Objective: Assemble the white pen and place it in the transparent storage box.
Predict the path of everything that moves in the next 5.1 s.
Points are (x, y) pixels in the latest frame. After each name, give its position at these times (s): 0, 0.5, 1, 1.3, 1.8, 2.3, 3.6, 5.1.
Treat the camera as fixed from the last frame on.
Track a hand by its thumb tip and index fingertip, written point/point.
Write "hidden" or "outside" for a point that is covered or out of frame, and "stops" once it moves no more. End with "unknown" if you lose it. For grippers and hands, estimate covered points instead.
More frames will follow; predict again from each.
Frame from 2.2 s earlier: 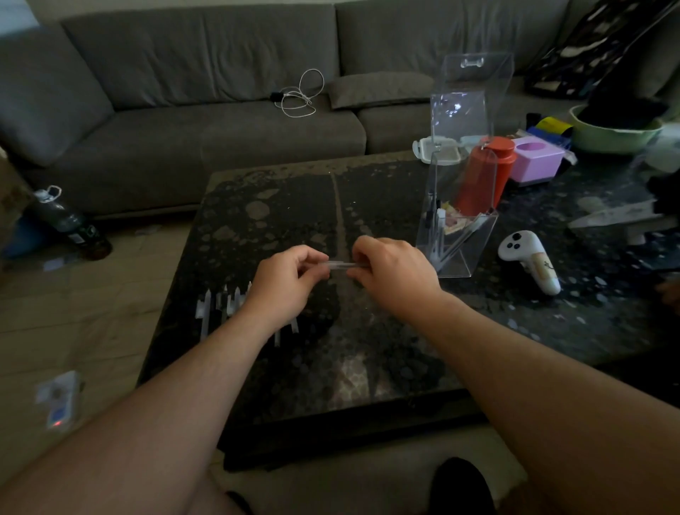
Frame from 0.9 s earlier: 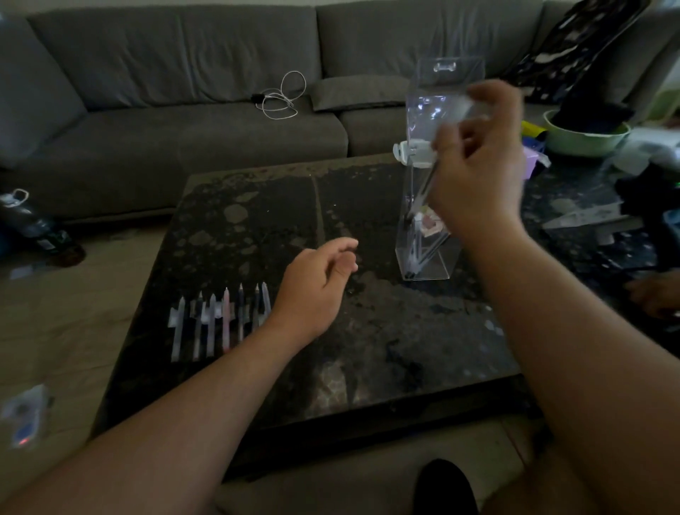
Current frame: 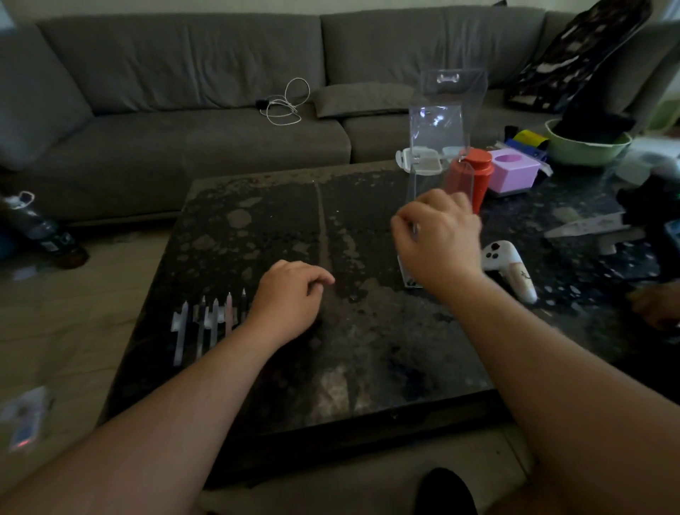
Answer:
white pen: (269, 315) (268, 322) (292, 301) (313, 291) (334, 288) (364, 286) (335, 279) (439, 209)
translucent white pen cap: hidden hidden hidden hidden (300, 329) (306, 323) (314, 282) hidden
left hand: (317, 279)/(334, 276) (264, 297)/(269, 289) (276, 321)/(265, 308) (283, 325)/(271, 319) (303, 324)/(304, 319) (305, 318)/(303, 311) (311, 282)/(315, 282) (368, 279)/(375, 272)
right hand: (397, 217)/(397, 218) (276, 327)/(271, 318) (301, 317)/(300, 305) (318, 314)/(317, 292) (335, 282)/(333, 290) (364, 285)/(363, 286) (336, 279)/(336, 275) (439, 203)/(446, 188)

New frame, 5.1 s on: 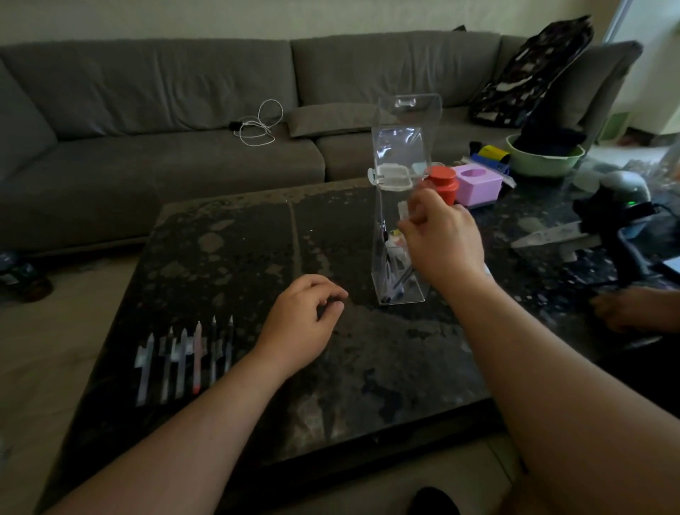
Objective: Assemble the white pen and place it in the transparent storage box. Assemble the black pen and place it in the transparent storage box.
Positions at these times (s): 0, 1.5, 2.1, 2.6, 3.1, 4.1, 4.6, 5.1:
black pen: (228, 346) (252, 330) (284, 320) (285, 304) (283, 312) (286, 309) (306, 283) (420, 192)
dark pen cap: hidden hidden (232, 348) (244, 322) (245, 316) (263, 309) (296, 275) hidden
left hand: (339, 301)/(346, 293) (226, 342)/(222, 324) (240, 351)/(240, 341) (243, 324)/(247, 311) (244, 317)/(251, 304) (268, 312)/(268, 304) (288, 280)/(296, 265) (357, 298)/(366, 291)
right hand: (404, 222)/(410, 207) (245, 352)/(253, 343) (289, 336)/(289, 319) (279, 300)/(283, 300) (278, 307)/(284, 307) (282, 308)/(283, 306) (305, 287)/(304, 282) (417, 189)/(427, 157)

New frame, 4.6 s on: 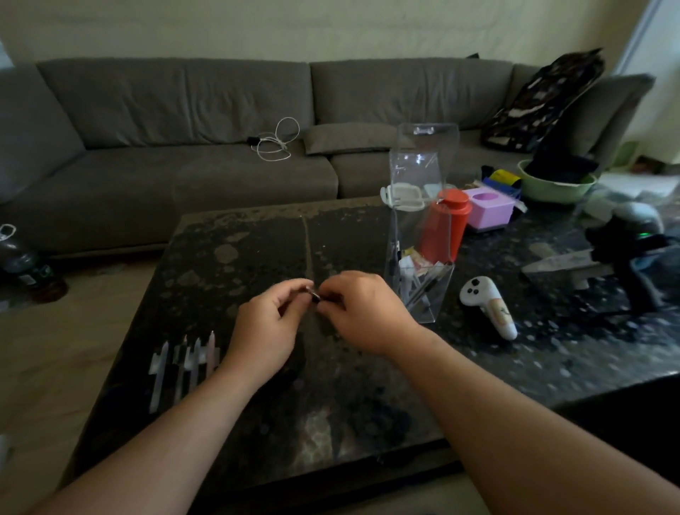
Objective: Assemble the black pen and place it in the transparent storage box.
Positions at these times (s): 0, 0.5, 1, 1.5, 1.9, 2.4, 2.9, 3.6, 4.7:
black pen: (322, 299) (436, 217) (412, 278) hidden hidden hidden hidden hidden hidden
black pen: (230, 378) (230, 378) (230, 378) (230, 378) (230, 378) (267, 342) (297, 332) (300, 321) (301, 322)
dark pen cap: hidden hidden hidden hidden hidden hidden (235, 350) (269, 320) (286, 321)
left hand: (304, 295)/(312, 281) (370, 317)/(379, 310) (362, 319)/(368, 313) (273, 315)/(287, 311) (221, 346)/(217, 342) (241, 361)/(223, 345) (239, 347)/(241, 345) (261, 310)/(271, 324) (280, 320)/(296, 312)
right hand: (320, 303)/(319, 298) (433, 214)/(444, 185) (417, 256)/(411, 256) (312, 328)/(299, 325) (240, 387)/(225, 363) (262, 367)/(263, 348) (301, 351)/(304, 335) (291, 320)/(291, 314) (298, 324)/(310, 321)

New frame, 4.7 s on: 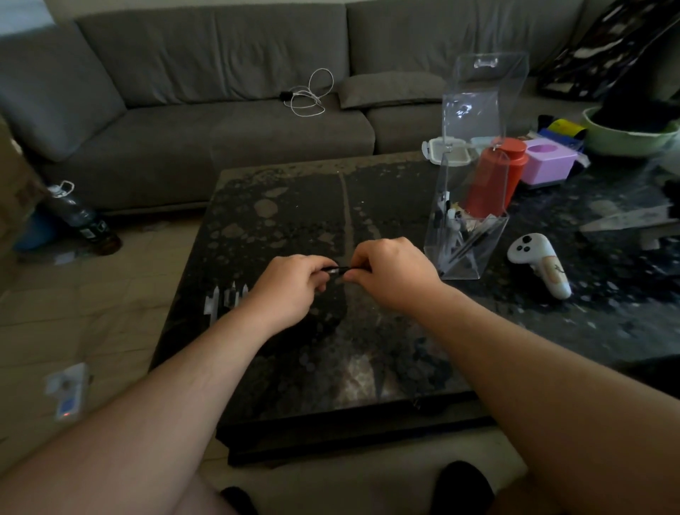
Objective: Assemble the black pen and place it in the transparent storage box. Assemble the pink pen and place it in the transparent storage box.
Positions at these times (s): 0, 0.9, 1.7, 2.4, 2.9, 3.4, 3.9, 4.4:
black pen: (346, 270) (509, 160) (454, 228) hidden hidden hidden hidden hidden
pink pen: (261, 316) (261, 316) (261, 316) (261, 316) (288, 293) (348, 267) stops
translucent pink pen cap: (255, 298) (255, 298) (255, 298) (247, 296) (250, 295) (278, 277) (302, 279) (315, 276)
left hand: (324, 269)/(339, 262) (403, 258)/(404, 240) (390, 267)/(395, 252) (259, 295)/(247, 288) (266, 300)/(256, 299) (283, 279)/(280, 277) (300, 280)/(305, 270) (316, 279)/(320, 268)
right hand: (342, 273)/(354, 271) (510, 149)/(516, 137) (466, 197)/(459, 181) (265, 305)/(260, 301) (294, 311)/(295, 296) (347, 275)/(350, 270) (339, 265)/(334, 267) (343, 266)/(340, 267)

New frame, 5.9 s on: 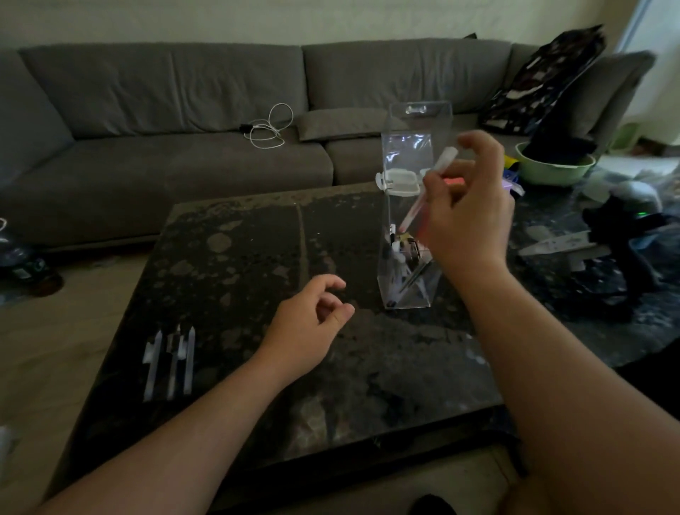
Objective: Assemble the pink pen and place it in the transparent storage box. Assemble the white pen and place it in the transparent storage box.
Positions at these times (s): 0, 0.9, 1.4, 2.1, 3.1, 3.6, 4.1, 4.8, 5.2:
white pen: (189, 362) (189, 362) (189, 362) (221, 341) (290, 321) (296, 313) (296, 314) (296, 310) (425, 199)
translucent white pen cap: (182, 348) (182, 348) (176, 347) hidden hidden (257, 319) (275, 317) hidden hidden
left hand: (348, 303)/(345, 285) (326, 314)/(332, 311) (186, 337)/(184, 331) (193, 329)/(192, 333) (229, 350)/(224, 347) (255, 310)/(264, 305) (275, 313)/(280, 309) (290, 306)/(286, 306) (326, 303)/(328, 298)
right hand: (432, 178)/(454, 149) (359, 256)/(352, 237) (221, 366)/(213, 348) (235, 353)/(233, 343) (290, 320)/(290, 319) (293, 309)/(295, 309) (287, 308)/(289, 307) (289, 307)/(287, 310) (431, 181)/(435, 184)

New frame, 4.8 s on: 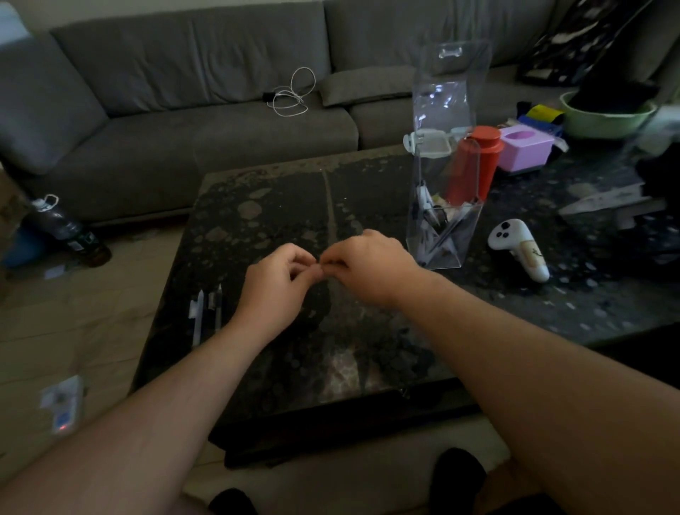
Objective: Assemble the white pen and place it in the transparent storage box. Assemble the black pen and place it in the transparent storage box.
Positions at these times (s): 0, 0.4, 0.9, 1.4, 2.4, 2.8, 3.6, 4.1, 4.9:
white pen: (328, 264) (461, 146) (431, 215) hidden hidden hidden hidden hidden hidden
black pen: (218, 310) (218, 310) (218, 310) (227, 305) (245, 296) (272, 290) (300, 272) (298, 265) (446, 137)
dark pen cap: (211, 300) (211, 300) (211, 300) (213, 300) (217, 301) (236, 303) (275, 275) (284, 266) hidden
left hand: (322, 264)/(317, 264) (357, 261)/(358, 256) (378, 269)/(381, 266) (288, 271)/(296, 269) (232, 307)/(226, 288) (239, 301)/(243, 294) (268, 270)/(280, 265) (281, 262)/(290, 260) (355, 258)/(355, 251)
right hand: (321, 264)/(319, 268) (467, 128)/(471, 130) (436, 202)/(429, 194) (328, 281)/(315, 274) (244, 318)/(242, 305) (283, 304)/(283, 285) (304, 273)/(297, 267) (300, 259)/(300, 259) (448, 121)/(447, 111)

